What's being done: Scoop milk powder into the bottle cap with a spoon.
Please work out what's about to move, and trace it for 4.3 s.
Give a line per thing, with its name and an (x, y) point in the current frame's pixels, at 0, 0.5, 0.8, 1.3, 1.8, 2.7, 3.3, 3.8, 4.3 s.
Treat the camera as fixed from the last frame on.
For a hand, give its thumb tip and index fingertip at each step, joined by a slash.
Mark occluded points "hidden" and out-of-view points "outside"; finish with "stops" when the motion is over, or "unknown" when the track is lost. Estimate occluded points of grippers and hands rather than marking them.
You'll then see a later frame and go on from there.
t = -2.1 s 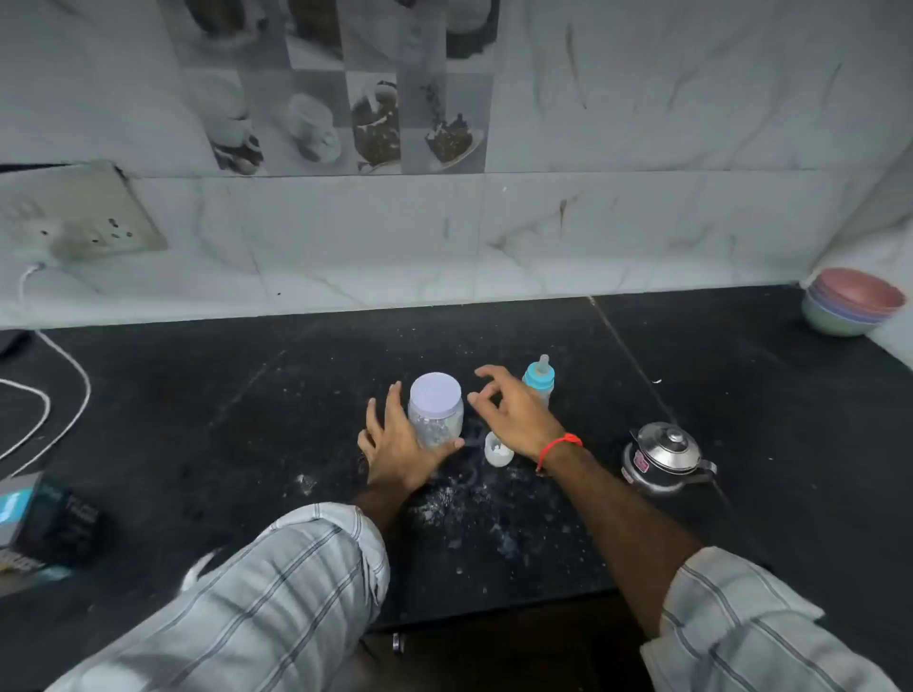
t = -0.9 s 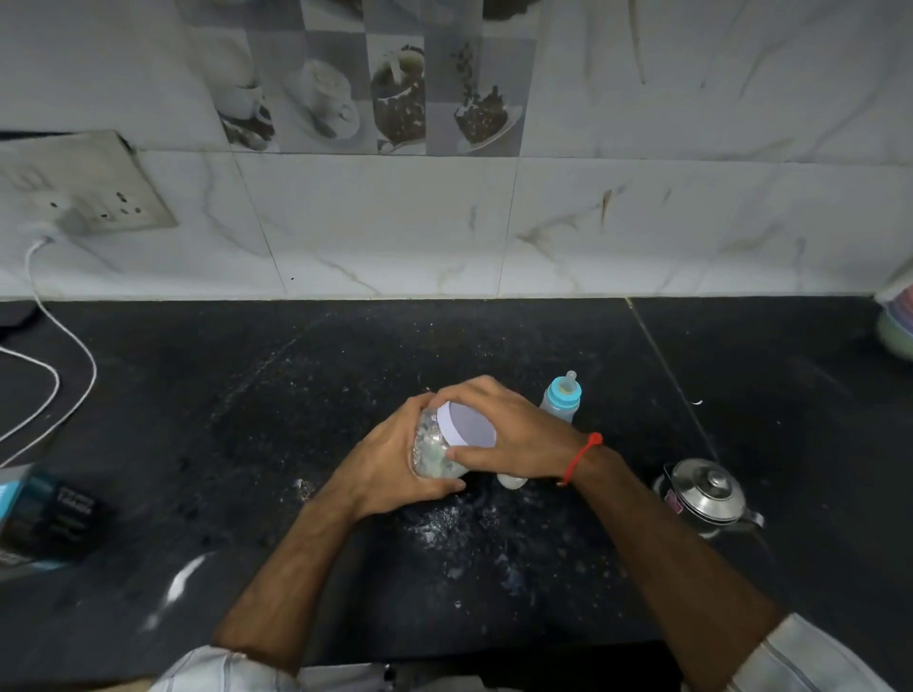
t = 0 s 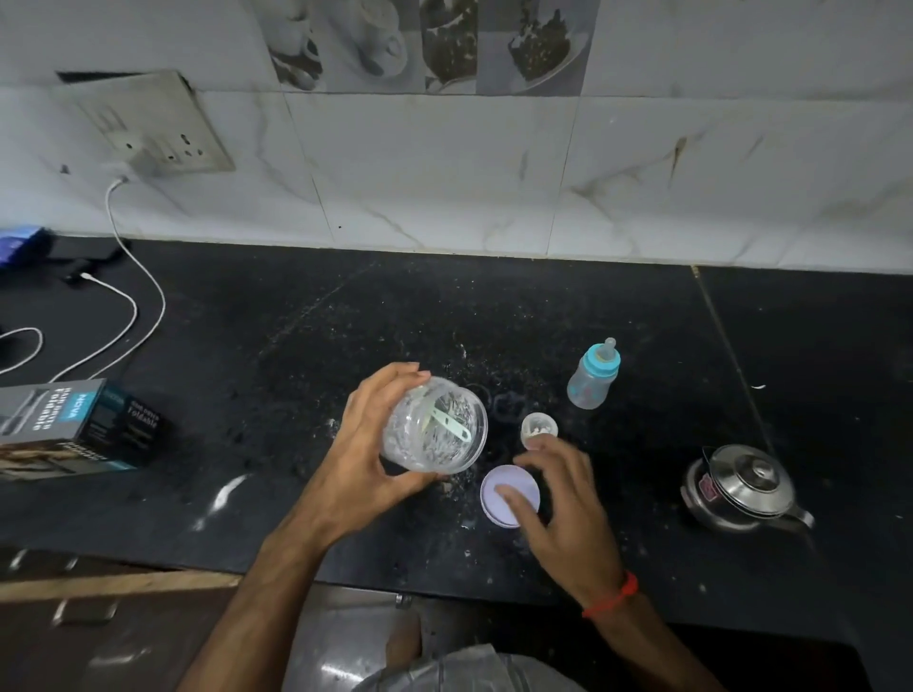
clear milk powder jar: (432, 427) (472, 431) (470, 431) (476, 431) (464, 434) (445, 428) (450, 418) (464, 430) (490, 440)
small plastic scoop: (444, 418) (478, 418) (499, 417) (500, 423) (501, 428) (567, 411) (548, 433) (555, 377) hidden
left hand: (445, 470)/(425, 374) (491, 482)/(482, 379) (495, 486)/(477, 377) (503, 489)/(490, 369) (491, 497)/(469, 379) (467, 487)/(430, 379) (470, 476)/(436, 370) (480, 495)/(452, 375) (499, 509)/(500, 390)
right hand: (501, 484)/(513, 461) (490, 429)/(497, 407) (495, 422)/(495, 410) (506, 395)/(515, 412) (481, 438)/(480, 439) (586, 420)/(579, 416) (569, 450)/(563, 431) (586, 389)/(577, 380) (534, 445)/(546, 463)

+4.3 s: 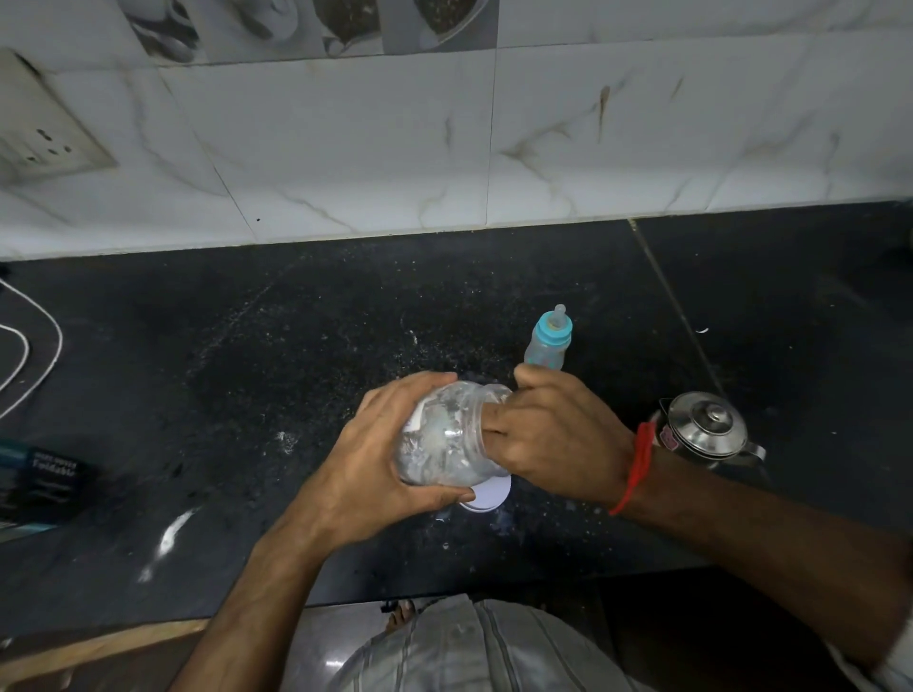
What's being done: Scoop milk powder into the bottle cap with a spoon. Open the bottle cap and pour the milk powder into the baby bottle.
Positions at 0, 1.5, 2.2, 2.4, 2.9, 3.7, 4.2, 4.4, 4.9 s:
clear milk powder jar: (449, 434) (447, 435) (412, 415) (418, 414) (417, 413) (430, 423) (411, 403) stops
small plastic scoop: hidden (448, 458) (529, 383) (515, 403) (513, 409) (452, 420) hidden hidden hidden
baby bottle body: (544, 354) (544, 354) (544, 354) (544, 354) (544, 354) (544, 354) (544, 354) (543, 357) (520, 409)
blue bottle ring with nipple: (553, 327) (553, 327) (553, 327) (553, 327) (553, 327) (553, 327) (553, 327) (555, 326) (554, 379)
left hand: (469, 504)/(453, 380) (465, 489)/(439, 381) (442, 462)/(384, 379) (446, 464)/(390, 379) (446, 464)/(391, 376) (458, 467)/(409, 383) (444, 445)/(381, 379) (448, 455)/(356, 381) (550, 452)/(510, 380)
right hand: (496, 430)/(511, 447) (473, 431)/(487, 454) (560, 386)/(549, 390) (537, 409)/(527, 398) (538, 420)/(525, 406) (457, 388)/(491, 390) (542, 362)/(592, 320) (527, 336)/(564, 305) (517, 378)/(535, 362)

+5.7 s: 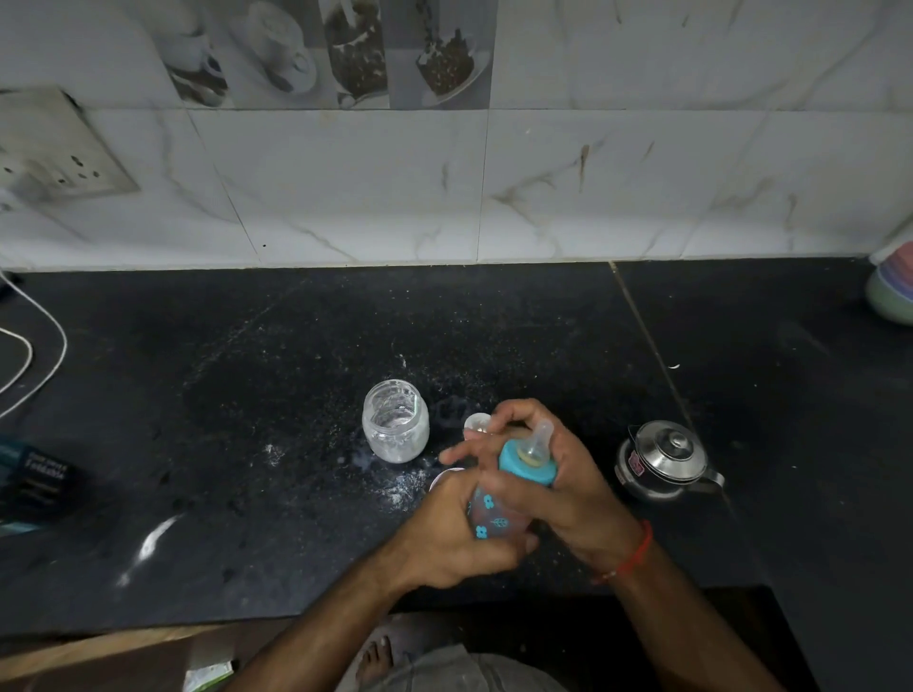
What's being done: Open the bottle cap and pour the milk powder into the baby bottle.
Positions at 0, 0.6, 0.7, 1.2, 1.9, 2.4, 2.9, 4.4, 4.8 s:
small clear bottle cap: (478, 425) (478, 425) (478, 425) (478, 425) (478, 425) (478, 433) (505, 391) (497, 404) (500, 400)
baby bottle body: (496, 511) (503, 494) (494, 489) (436, 479) (428, 474) (425, 477) (450, 468) (470, 461) (472, 461)
blue bottle ring with nipple: (529, 458) (553, 434) (593, 408) (536, 458) (528, 473) stops
left hand: (526, 534)/(531, 505) (531, 527)/(521, 475) (533, 524)/(511, 478) (474, 490)/(450, 451) (467, 489)/(440, 444) (457, 487)/(429, 437) (482, 488)/(455, 441) (510, 475)/(482, 417) (510, 477)/(482, 417)
right hand: (475, 478)/(484, 425) (522, 461)/(515, 409) (559, 434)/(563, 370) (522, 479)/(533, 439) (505, 486)/(527, 418) (479, 450)/(481, 410) (510, 417)/(497, 377) (524, 424)/(484, 412) (522, 428)/(488, 412)

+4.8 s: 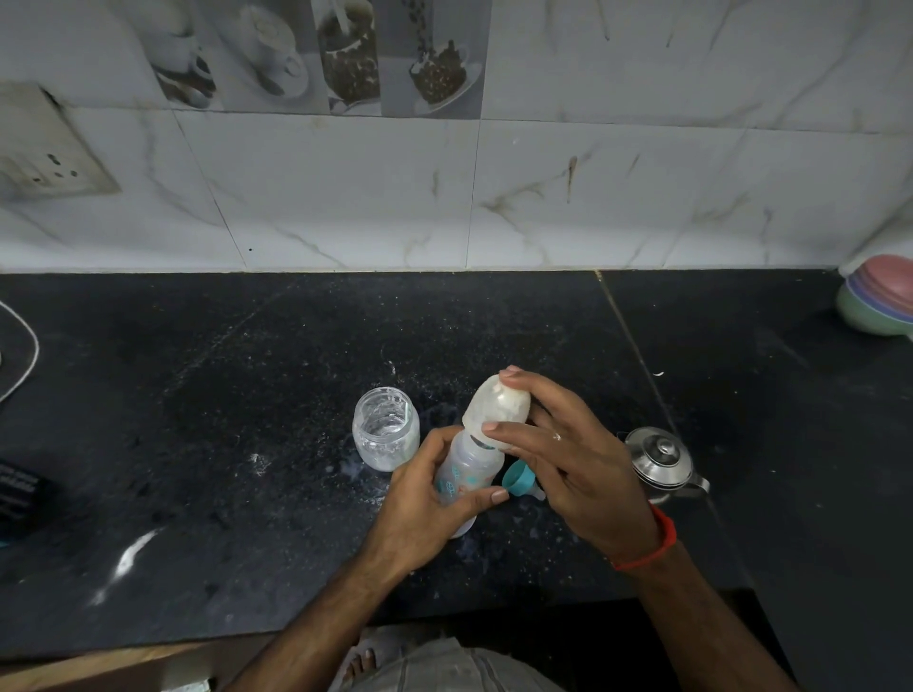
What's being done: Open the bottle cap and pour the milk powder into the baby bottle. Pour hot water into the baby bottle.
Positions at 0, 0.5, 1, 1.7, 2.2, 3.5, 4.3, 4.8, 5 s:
small clear bottle cap: (496, 408) (523, 402) (501, 401) (495, 422) stops
baby bottle body: (468, 469) (462, 462) (445, 467) (440, 473) (453, 477) (552, 498) (549, 503) (541, 506) (539, 506)
small steel kettle: (658, 461) (658, 461) (658, 461) (658, 461) (658, 461) (693, 457) (648, 456) (638, 458) (636, 457)
left hand: (504, 485)/(475, 425) (497, 484)/(468, 429) (479, 485)/(450, 435) (474, 492)/(443, 441) (488, 496)/(458, 442) (584, 520)/(553, 468) (584, 530)/(553, 470) (573, 534)/(545, 476) (572, 534)/(542, 475)
right hand: (517, 436)/(484, 420) (530, 411)/(529, 376) (488, 421)/(503, 393) (500, 509)/(515, 443) (566, 455)/(581, 428) (724, 429)/(733, 455) (637, 438)/(673, 448) (629, 443)/(660, 441) (624, 443)/(657, 442)

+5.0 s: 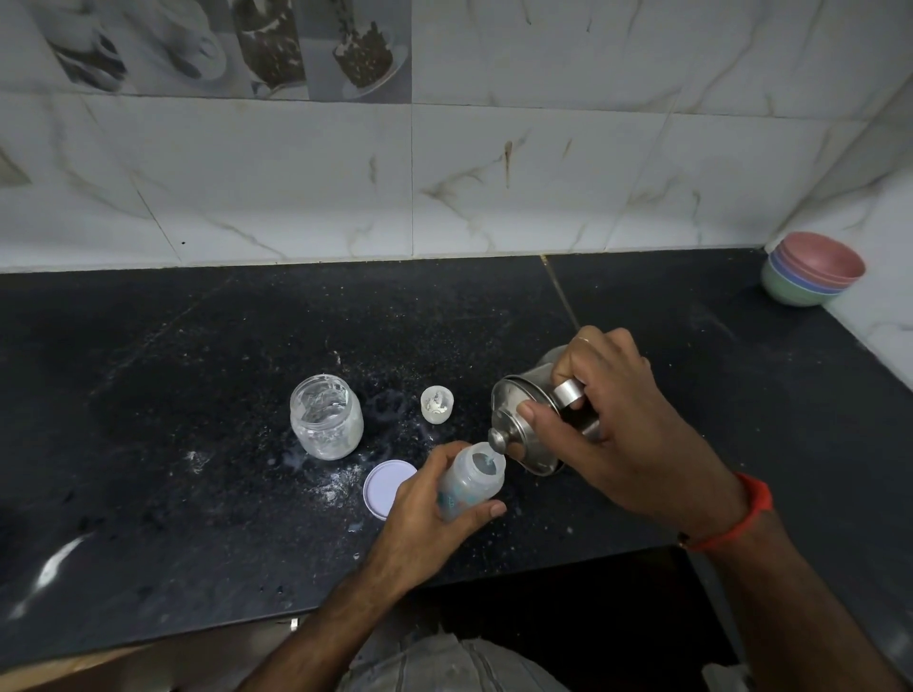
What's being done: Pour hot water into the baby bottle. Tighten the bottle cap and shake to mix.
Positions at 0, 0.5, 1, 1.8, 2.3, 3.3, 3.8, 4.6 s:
baby bottle body: (472, 479) (461, 490) (458, 501) (458, 505) (459, 503) (449, 455) (418, 448) (398, 457)
blue bottle ring with nipple: (466, 461) (466, 461) (466, 461) (466, 461) (466, 461) (466, 461) (466, 461) (453, 419)
small steel kettle: (538, 418) (531, 416) (534, 416) (544, 407) (546, 402) (556, 420) (581, 424) (581, 424)
left hand: (502, 503)/(475, 450) (490, 515)/(466, 462) (487, 526)/(464, 474) (488, 531)/(464, 477) (489, 531)/(465, 477) (480, 476)/(451, 423) (453, 464)/(421, 412) (432, 478)/(402, 431)
right hand: (527, 406)/(559, 403) (520, 407)/(545, 402) (521, 408)/(547, 406) (530, 407)/(565, 400) (530, 405)/(569, 399) (590, 408)/(603, 427) (624, 414)/(641, 414) (433, 450)/(458, 400)

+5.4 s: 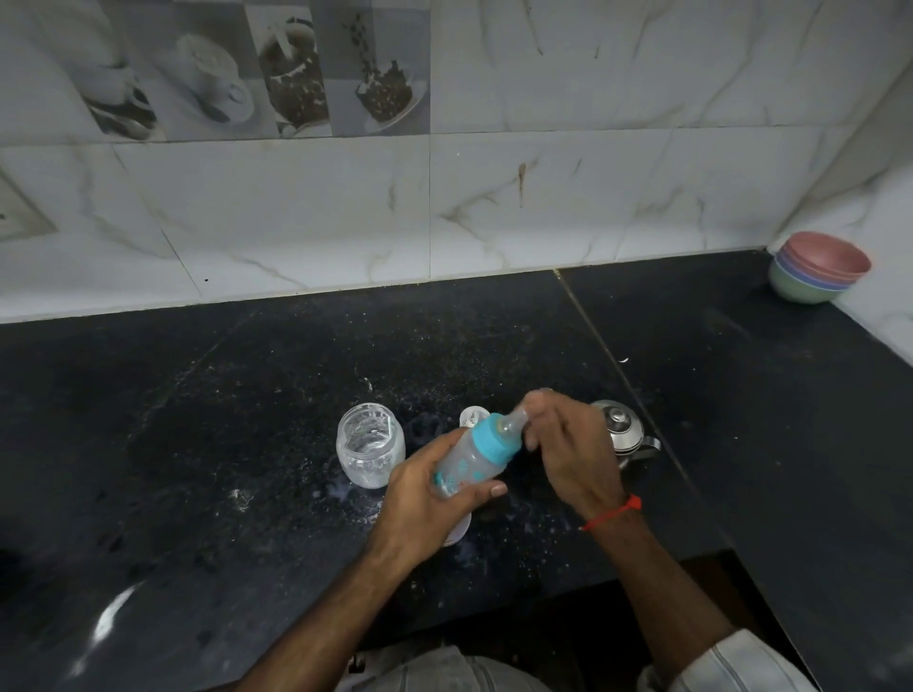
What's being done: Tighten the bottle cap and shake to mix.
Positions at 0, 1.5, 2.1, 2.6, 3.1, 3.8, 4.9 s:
baby bottle body: (468, 464) (497, 470) (584, 441) (568, 431) (598, 372) (582, 422) (560, 433)
blue bottle ring with nipple: (499, 435) (535, 429) (629, 396) (592, 392) (622, 417) (622, 393) (587, 395)
left hand: (503, 486)/(476, 427) (518, 490)/(508, 433) (610, 454)/(595, 395) (591, 481)/(487, 339) (448, 448)/(433, 355) (472, 455)/(464, 368) (485, 434)/(474, 376)
right hand: (526, 392)/(517, 426) (490, 421)/(504, 372) (572, 379)/(583, 342) (542, 446)/(584, 333) (640, 358)/(585, 350) (547, 421)/(632, 345) (533, 422)/(582, 348)

